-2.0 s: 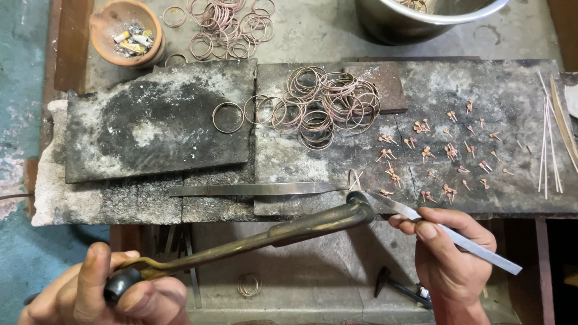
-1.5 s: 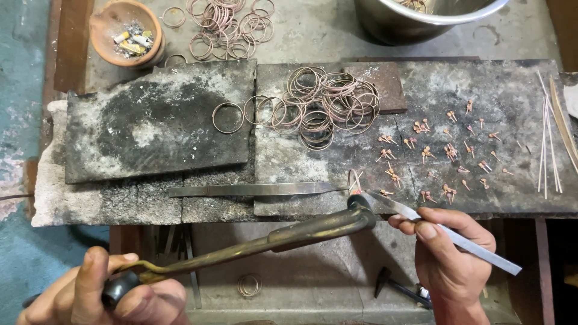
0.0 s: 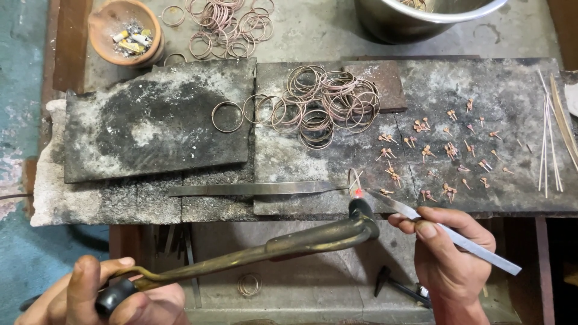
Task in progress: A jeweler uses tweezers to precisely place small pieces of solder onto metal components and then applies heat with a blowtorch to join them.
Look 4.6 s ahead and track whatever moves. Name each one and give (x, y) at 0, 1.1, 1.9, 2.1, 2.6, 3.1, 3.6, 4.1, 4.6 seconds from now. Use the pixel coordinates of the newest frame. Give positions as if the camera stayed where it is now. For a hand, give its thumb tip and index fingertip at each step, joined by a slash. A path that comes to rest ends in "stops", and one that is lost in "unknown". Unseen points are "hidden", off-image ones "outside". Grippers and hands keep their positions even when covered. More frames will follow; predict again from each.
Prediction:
brass blowtorch: (244, 255) (246, 255) (243, 258) (241, 257) (227, 244) (227, 232) (252, 225) (214, 196) (209, 194)
straight steel tweezers: (447, 233) (446, 233) (446, 233) (446, 233) (446, 232) (452, 245) (441, 245) (450, 240) (466, 234)
copper-colored wire ring: (355, 182) (355, 182) (355, 182) (355, 182) (355, 182) (355, 182) (355, 182) (355, 182) (381, 181)
left hand: (140, 285)/(124, 276) (141, 291)/(121, 274) (152, 298)/(134, 286) (139, 300)/(91, 271) (133, 288)/(96, 277) (128, 281)/(94, 252) (154, 268)/(130, 227) (114, 272)/(82, 230) (103, 272)/(78, 230)
right hand: (423, 229)/(426, 212) (423, 229)/(427, 212) (424, 229)/(428, 212) (424, 229)/(427, 213) (423, 228)/(426, 212) (435, 237)/(434, 221) (420, 241)/(425, 226) (420, 221)/(413, 214) (438, 217)/(430, 208)

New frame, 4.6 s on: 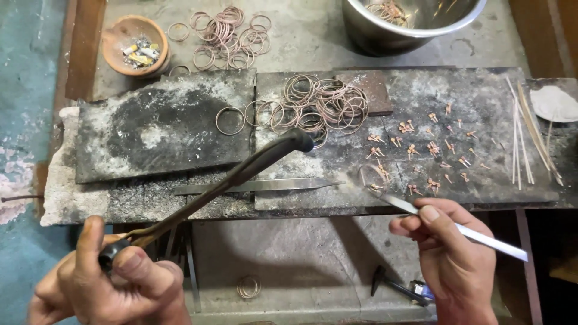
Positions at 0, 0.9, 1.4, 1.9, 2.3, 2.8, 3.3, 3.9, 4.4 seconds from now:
brass blowtorch: (215, 190) (199, 199) (195, 197) (215, 98) (344, 113) (347, 115) (349, 119) (346, 124) (351, 118)
straight steel tweezers: (450, 226) (469, 145) (449, 140) (461, 168) (448, 216) (424, 209) (425, 205) (432, 208) (431, 231)
cross-lock steel tweezers: (258, 185) (258, 185) (258, 185) (258, 185) (269, 186) stops
copper-colored wire ring: hidden hidden (354, 114) (362, 146) (357, 182) (338, 183) (339, 180) (344, 182) (344, 183)
left hand: (120, 257)/(95, 220) (99, 263)/(78, 226) (103, 265)/(55, 230) (173, 192)/(130, 170) (278, 199)/(270, 172) (275, 196)/(275, 169) (276, 194)/(276, 171) (278, 194)/(275, 175) (285, 197)/(276, 171)
right hand: (425, 211)/(417, 203) (416, 129)/(423, 119) (400, 123)/(408, 116) (425, 158)/(431, 165) (416, 204)/(416, 205) (398, 202)/(400, 201) (399, 198)/(400, 198) (406, 196)/(404, 199) (406, 217)/(406, 207)

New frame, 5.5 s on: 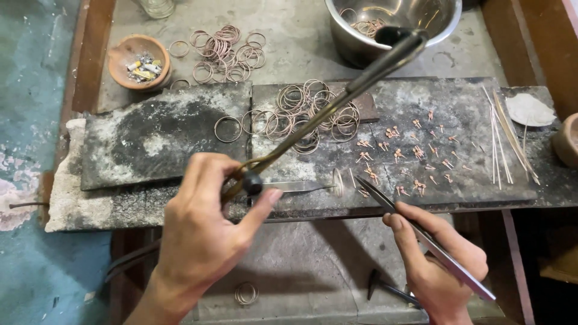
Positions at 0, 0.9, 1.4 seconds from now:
brass blowtorch: (323, 114) (201, 107) (165, 121)
straight steel tweezers: (423, 236) (407, 256) (416, 241)
short thin wire piece: (352, 178) (342, 179) (340, 180)
left hand: (276, 194)/(242, 177) (186, 207)/(151, 203) (162, 222)/(113, 207)
right hand: (395, 215)/(402, 204) (383, 233)/(384, 225) (389, 225)/(392, 213)

